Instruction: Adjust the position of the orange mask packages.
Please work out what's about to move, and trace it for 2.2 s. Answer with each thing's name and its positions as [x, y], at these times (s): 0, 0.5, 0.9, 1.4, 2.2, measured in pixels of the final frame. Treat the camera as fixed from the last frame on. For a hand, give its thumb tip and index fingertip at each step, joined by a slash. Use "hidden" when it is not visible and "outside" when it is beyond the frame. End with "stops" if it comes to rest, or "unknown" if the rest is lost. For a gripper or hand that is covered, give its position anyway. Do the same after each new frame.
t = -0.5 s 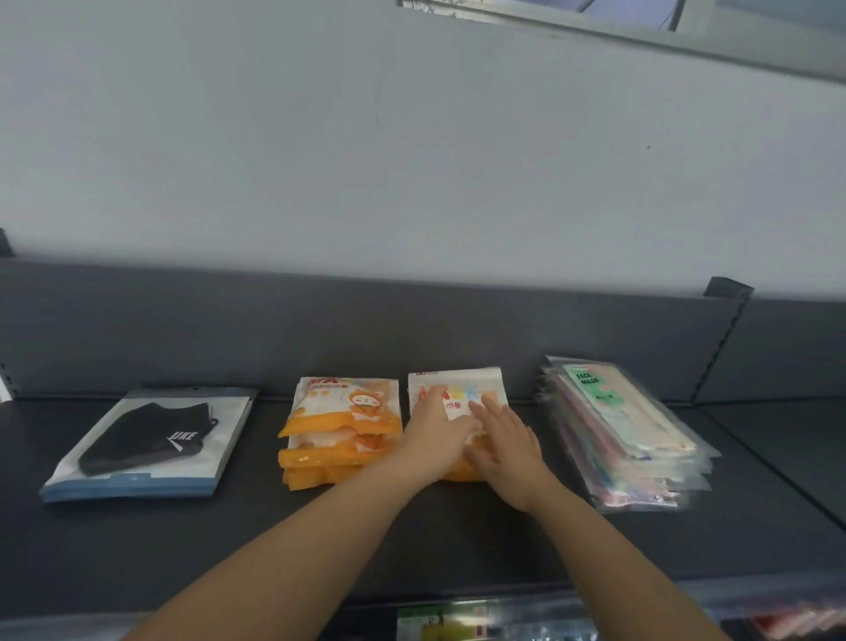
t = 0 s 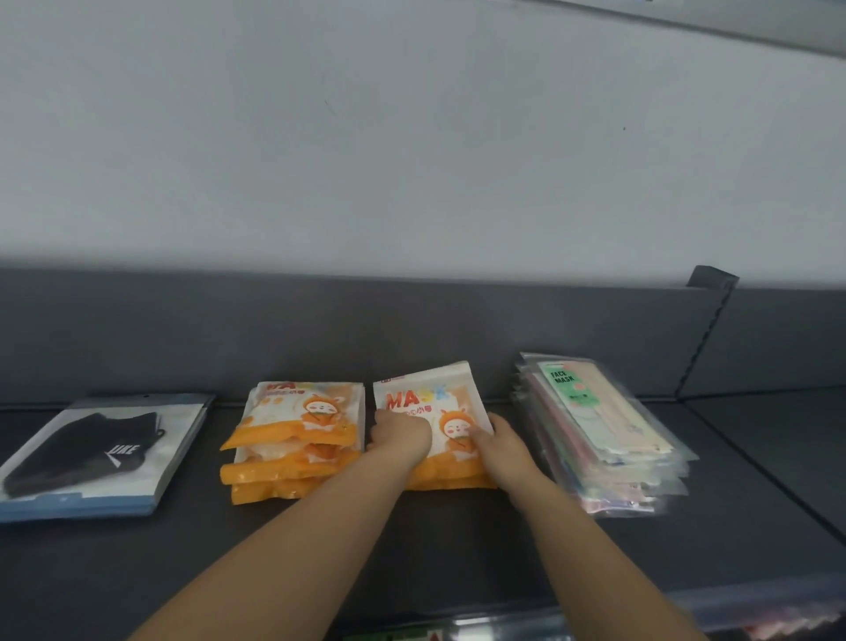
left hand: [412, 430]/[374, 412] [412, 417]/[385, 403] [404, 401]/[412, 415] [405, 367]/[393, 369] [246, 423]/[257, 432]
right hand: [470, 423]/[481, 412] [477, 418]/[472, 415] [485, 401]/[492, 403] [501, 397]/[506, 377] [322, 412]/[342, 424]

